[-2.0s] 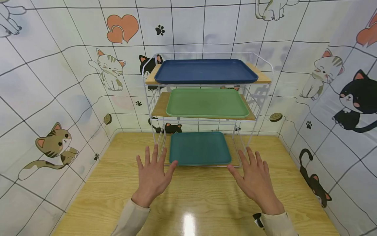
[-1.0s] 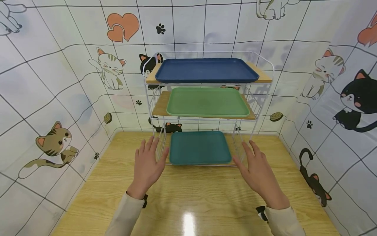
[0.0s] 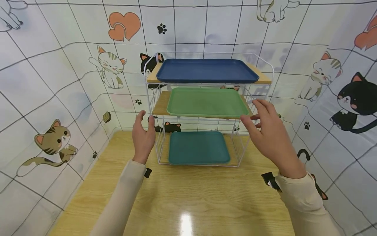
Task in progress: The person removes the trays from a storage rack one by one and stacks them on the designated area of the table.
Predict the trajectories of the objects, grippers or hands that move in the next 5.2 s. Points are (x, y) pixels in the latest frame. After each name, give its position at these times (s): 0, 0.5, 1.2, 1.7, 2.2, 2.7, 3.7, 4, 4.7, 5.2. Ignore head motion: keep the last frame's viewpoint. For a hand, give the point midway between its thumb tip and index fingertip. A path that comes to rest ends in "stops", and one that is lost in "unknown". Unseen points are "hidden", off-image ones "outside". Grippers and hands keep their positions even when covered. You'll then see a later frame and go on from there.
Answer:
left hand: (150, 114) (154, 109) (158, 111) stops
right hand: (250, 108) (257, 83) (259, 65) (257, 65) (255, 68) (255, 69) (258, 71) (259, 71) (263, 71) (267, 71)

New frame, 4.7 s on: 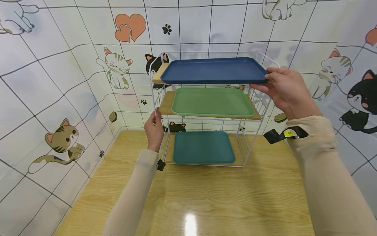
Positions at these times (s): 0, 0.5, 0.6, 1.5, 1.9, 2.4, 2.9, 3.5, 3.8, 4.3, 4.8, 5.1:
dark blue tray: (214, 71) (216, 68) (217, 68) (218, 72) (220, 78) (219, 85) (222, 91) (223, 97) (224, 101) (226, 108) (227, 117) (227, 123)
right hand: (269, 69) (273, 69) (274, 69) (280, 75) (286, 83) (288, 92) (291, 101) (291, 110) (293, 114) (294, 123) (294, 133) (293, 139)

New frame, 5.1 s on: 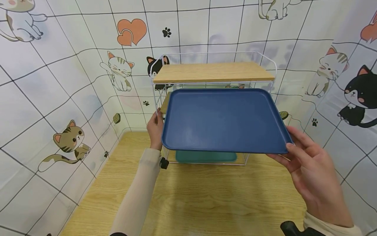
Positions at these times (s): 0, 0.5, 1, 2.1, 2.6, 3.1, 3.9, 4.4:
dark blue tray: (224, 120) (222, 130) (222, 140) (222, 152) (222, 158) (222, 163) (217, 172) (216, 178)
right hand: (288, 134) (283, 143) (280, 153) (276, 167) (273, 172) (270, 177) (264, 186) (262, 193)

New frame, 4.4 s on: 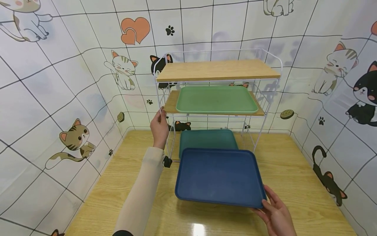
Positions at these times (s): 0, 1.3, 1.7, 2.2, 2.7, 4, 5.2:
dark blue tray: (220, 177) (217, 188) (217, 191) (216, 190) stops
right hand: (266, 193) (262, 203) (261, 205) (259, 204) (258, 205) (254, 207) (263, 149)

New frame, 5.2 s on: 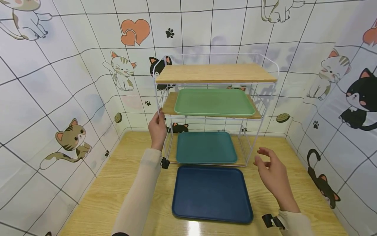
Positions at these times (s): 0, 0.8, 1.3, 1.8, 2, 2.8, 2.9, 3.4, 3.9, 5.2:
light green tray: (214, 102) (214, 102) (214, 102) (214, 102) (214, 102) (214, 103) (214, 103) (215, 103) (217, 100) (219, 109)
right hand: (260, 151) (261, 124) (259, 113) (256, 108) (256, 108) (257, 108) (257, 108) (257, 109) (264, 109) (270, 118)

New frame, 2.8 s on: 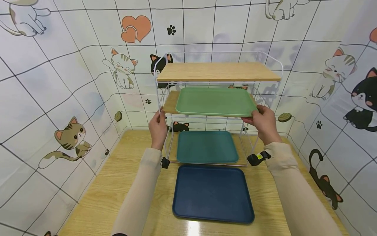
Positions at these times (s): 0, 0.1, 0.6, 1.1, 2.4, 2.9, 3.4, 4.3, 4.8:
light green tray: (216, 102) (216, 102) (217, 102) (219, 99) (222, 108) (224, 117) (225, 125) (227, 142) (228, 151)
right hand: (260, 107) (260, 108) (260, 108) (267, 108) (274, 118) (278, 129) (278, 139) (281, 158) (281, 169)

